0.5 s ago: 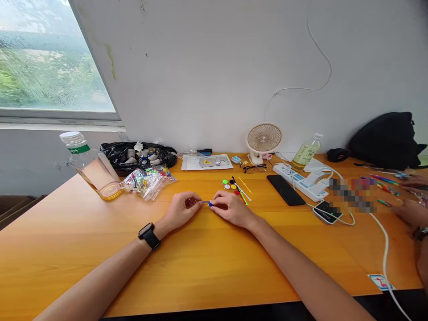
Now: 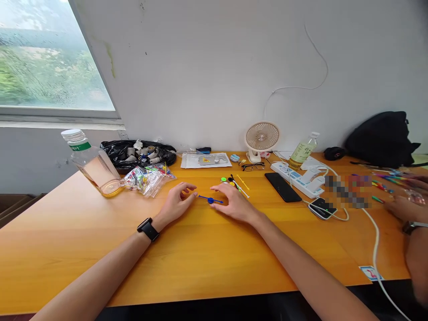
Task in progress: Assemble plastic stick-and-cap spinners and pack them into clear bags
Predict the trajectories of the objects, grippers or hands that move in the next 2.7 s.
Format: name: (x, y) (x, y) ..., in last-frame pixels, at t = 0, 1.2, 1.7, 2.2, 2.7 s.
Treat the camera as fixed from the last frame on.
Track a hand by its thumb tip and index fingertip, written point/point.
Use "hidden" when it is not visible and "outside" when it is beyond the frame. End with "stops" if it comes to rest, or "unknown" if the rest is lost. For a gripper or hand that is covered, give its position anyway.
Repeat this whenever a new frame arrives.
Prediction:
yellow plastic stick: (243, 191) (243, 191) (239, 185) stops
right hand: (212, 203)/(211, 192) (240, 192)/(240, 192) (241, 190)/(238, 189) (243, 188)/(243, 189) (244, 185)/(241, 185)

